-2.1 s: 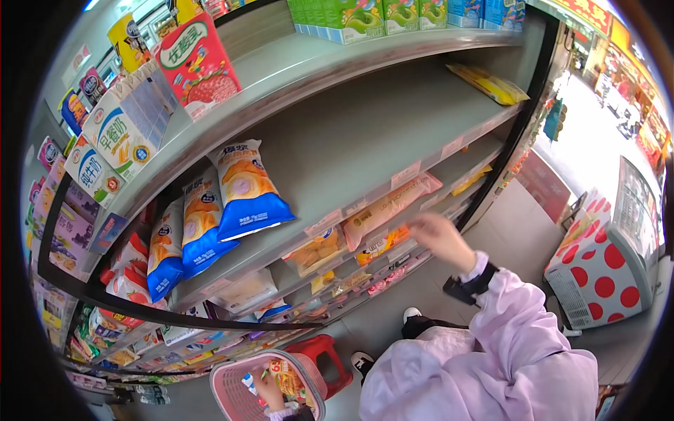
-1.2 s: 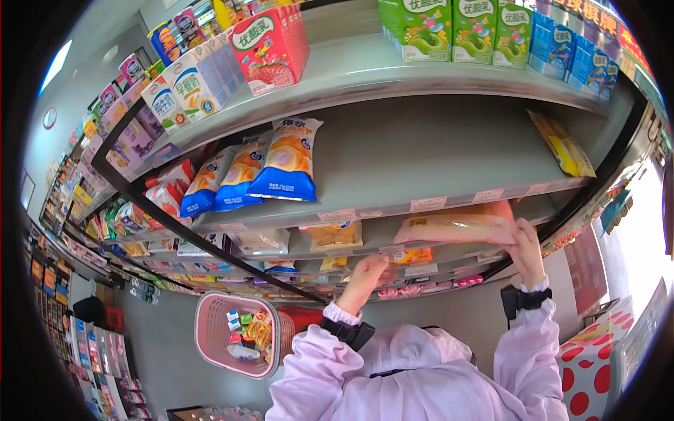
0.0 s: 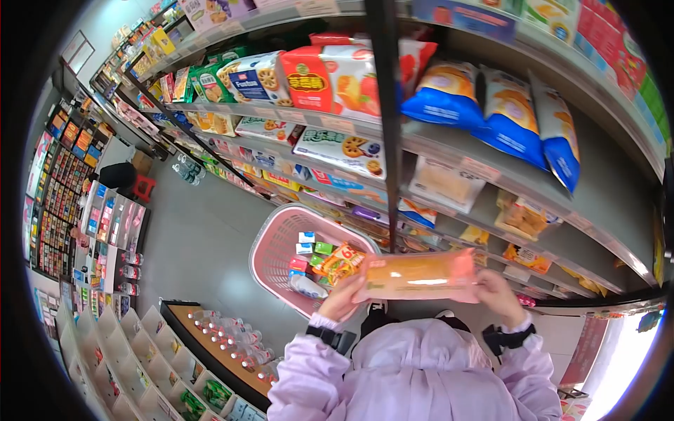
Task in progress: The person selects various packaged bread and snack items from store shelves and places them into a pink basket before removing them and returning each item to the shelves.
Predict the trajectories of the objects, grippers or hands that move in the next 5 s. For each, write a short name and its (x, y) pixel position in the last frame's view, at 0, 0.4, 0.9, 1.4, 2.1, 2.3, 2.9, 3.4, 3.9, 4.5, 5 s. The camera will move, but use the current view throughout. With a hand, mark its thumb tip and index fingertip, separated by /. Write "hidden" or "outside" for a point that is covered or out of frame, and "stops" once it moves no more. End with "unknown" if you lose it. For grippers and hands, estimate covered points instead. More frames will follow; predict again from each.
long pink bread pack: (417, 277) (314, 255) (317, 242) stops
cream Brutto snack bag: (523, 219) (523, 219) (523, 219) (523, 219) (530, 222) (521, 246) (335, 280) (285, 257) (289, 262) stops
white toast packet: (447, 184) (447, 184) (447, 184) (447, 184) (447, 184) (447, 184) (447, 184) (447, 184) (447, 184) (447, 184) (475, 205)
left hand: (360, 277)/(372, 275) (275, 253)/(280, 256) (282, 241)/(283, 238) (341, 254)/(346, 241) (516, 231)/(514, 224) (500, 253)/(503, 244) (317, 283)/(317, 278) (273, 258)/(274, 260) (277, 266)/(278, 262) (390, 228)/(390, 213) (438, 220)/(421, 196)
right hand: (473, 291)/(475, 286) (349, 268)/(350, 269) (338, 273)/(337, 271) (469, 286)/(468, 278) (558, 254)/(560, 253) (549, 273)/(552, 266) (359, 288)/(362, 286) (298, 267)/(301, 269) (310, 281)/(311, 276) (480, 203)/(488, 194) (512, 212)/(510, 209)

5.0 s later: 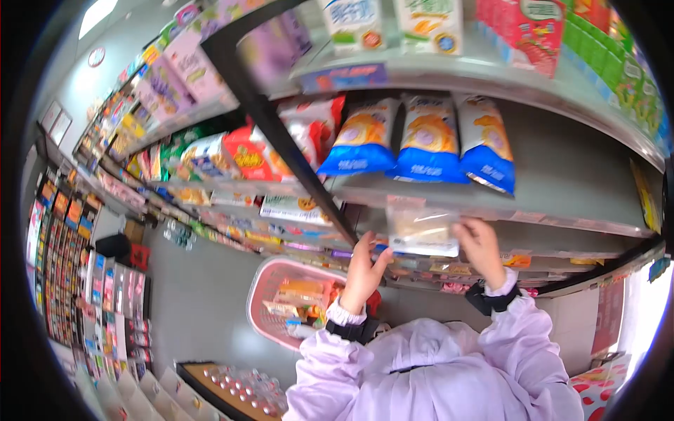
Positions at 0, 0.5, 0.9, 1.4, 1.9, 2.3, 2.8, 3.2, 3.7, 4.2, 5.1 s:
white toast packet: (423, 228) (382, 284) (295, 286) (285, 290) stops
white and blue bread bag: (384, 246) (384, 246) (384, 246) (384, 246) (384, 246) (384, 246) (384, 246) (387, 246) (397, 264) (345, 320) (319, 325)
left hand: (389, 251)/(371, 233) (356, 304)/(357, 302) (275, 296)/(276, 297) (266, 287)/(266, 290) (284, 282)/(278, 272) (370, 285)/(372, 279) (369, 298)/(371, 293) (367, 303)/(368, 297) (381, 284)/(387, 283) (335, 324)/(340, 315) (306, 333)/(306, 328)
right hand: (457, 227)/(456, 224) (408, 296)/(408, 294) (306, 291)/(309, 291) (291, 291)/(290, 294) (360, 286)/(365, 282) (397, 240)/(404, 234) (409, 235)/(416, 233) (400, 237)/(402, 240) (422, 258)/(419, 259) (360, 330)/(363, 317) (349, 325)/(348, 311)

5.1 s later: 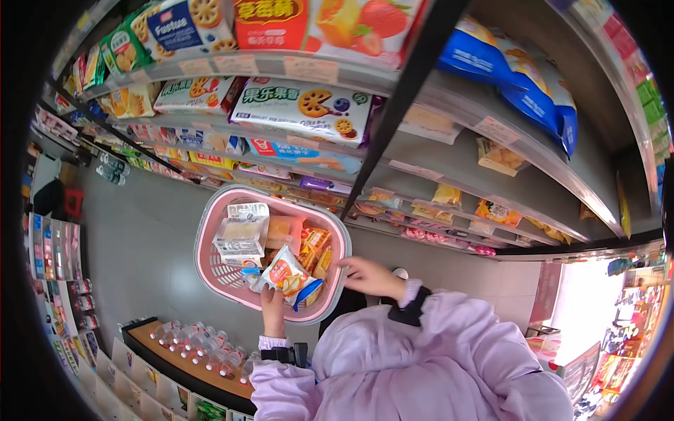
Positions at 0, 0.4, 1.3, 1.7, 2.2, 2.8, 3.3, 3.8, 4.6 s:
small yellow cake packet: (447, 195) (447, 195) (363, 272) (308, 257) (321, 245) (322, 245) (322, 245) (322, 245) hidden
orange bread bag: (498, 214) (498, 214) (498, 214) (498, 214) (498, 214) (498, 214) (498, 221) (481, 240) (299, 245)
left hand: (278, 289)/(275, 281) (355, 277)/(355, 265) (345, 270)/(359, 263) (306, 261)/(304, 254) (324, 256)/(318, 244) (437, 236)/(440, 227) (487, 202)/(483, 197) (460, 240)/(455, 235) (266, 249)/(268, 239)
right hand: (347, 280)/(342, 261) (459, 211)/(467, 204) (393, 297)/(393, 289) (328, 293)/(328, 286) (395, 292)/(393, 284) (512, 226)/(515, 218) (515, 221)/(516, 216) (503, 257)/(503, 257) (337, 275)/(331, 269)

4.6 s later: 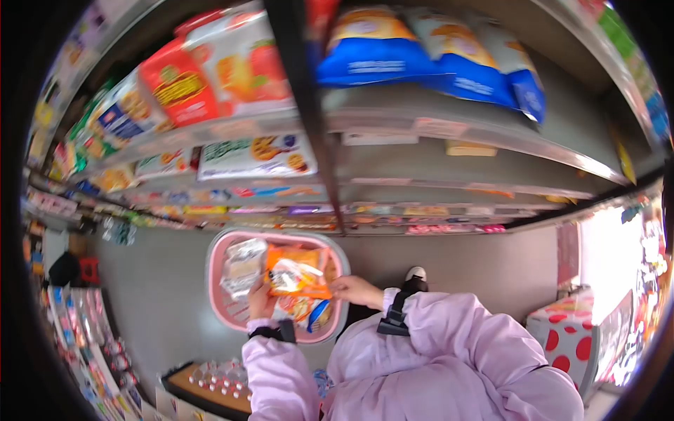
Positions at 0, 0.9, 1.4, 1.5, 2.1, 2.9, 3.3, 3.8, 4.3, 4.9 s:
yellow Shashou bread bag: hidden (570, 199) (553, 208) (554, 213) (531, 251) (288, 311) (242, 302) (253, 307) stops
left hand: (268, 282)/(269, 272) (342, 286)/(332, 281) (520, 228)/(517, 227) (533, 222)/(530, 225) (527, 244)/(526, 234) (268, 331)/(269, 317) (241, 328)/(238, 319) (255, 325)/(245, 315) (386, 274)/(384, 261) (394, 275)/(395, 269)
right hand: (335, 294)/(330, 290) (538, 193)/(531, 193) (553, 218)/(551, 213) (557, 229)/(555, 223) (532, 296)/(527, 291) (311, 306)/(305, 296) (260, 302)/(257, 295) (289, 313)/(283, 302) (400, 236)/(399, 232) (391, 204)/(390, 209)

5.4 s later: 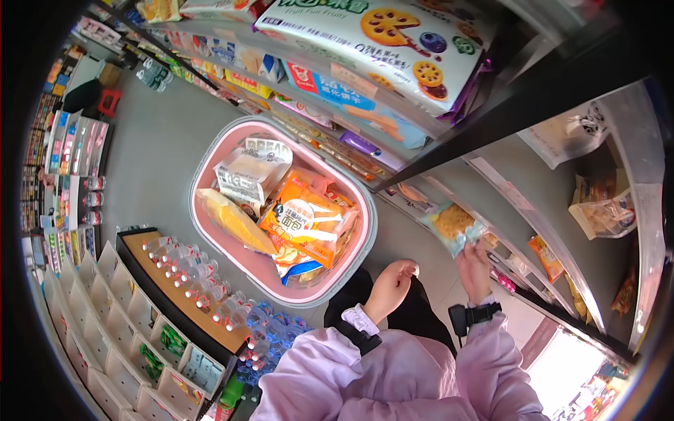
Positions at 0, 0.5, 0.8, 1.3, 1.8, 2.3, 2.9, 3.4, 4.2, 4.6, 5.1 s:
teal round pastry packet: (454, 226) (357, 253) (250, 172) (268, 156) stops
yellow and brown Shashou bread bag: (478, 230) (478, 230) (478, 230) (478, 230) (478, 230) (478, 230) (477, 274) (322, 239) (310, 217) stops
left hand: (406, 276)/(413, 266) (298, 253)/(315, 236) (205, 164)/(219, 164) (216, 149)/(221, 147) (402, 281)/(410, 269) (442, 291)/(441, 285) (430, 293)/(430, 292) (286, 253)/(295, 237) (317, 257)/(320, 232) (448, 316)/(454, 304) (438, 321)/(442, 312)
right hand: (468, 245)/(469, 230) (401, 284)/(386, 254) (279, 190)/(272, 183) (307, 202)/(299, 204) (478, 264)/(477, 257) (490, 240)/(495, 237) (497, 301)/(496, 302) (365, 286)/(364, 280) (437, 292)/(435, 284) (518, 288)/(519, 283) (526, 265)/(529, 263)

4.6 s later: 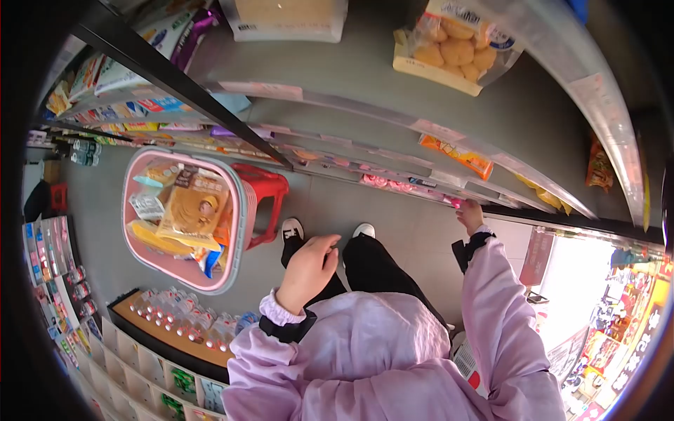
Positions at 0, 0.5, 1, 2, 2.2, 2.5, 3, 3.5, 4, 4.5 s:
clear blue-edged cake packet: hidden hidden (447, 214) (163, 259) (171, 259) (187, 258) (187, 258) hidden hidden hidden
left hand: (334, 253)/(335, 238) (351, 265)/(352, 254) (355, 265)/(356, 255) (165, 281)/(170, 270) (170, 282)/(174, 272) (180, 284)/(177, 271) (398, 290)/(402, 283) (495, 261)/(495, 258) (507, 219)/(503, 216) (520, 210)/(513, 199)
right hand: (459, 202)/(461, 198) (462, 177)/(467, 173) (467, 221)/(464, 217) (168, 269)/(170, 266) (177, 268)/(177, 265) (213, 286)/(209, 274) (473, 317)/(472, 305) (506, 297)/(505, 290) (531, 227)/(535, 222) (527, 206)/(530, 204)

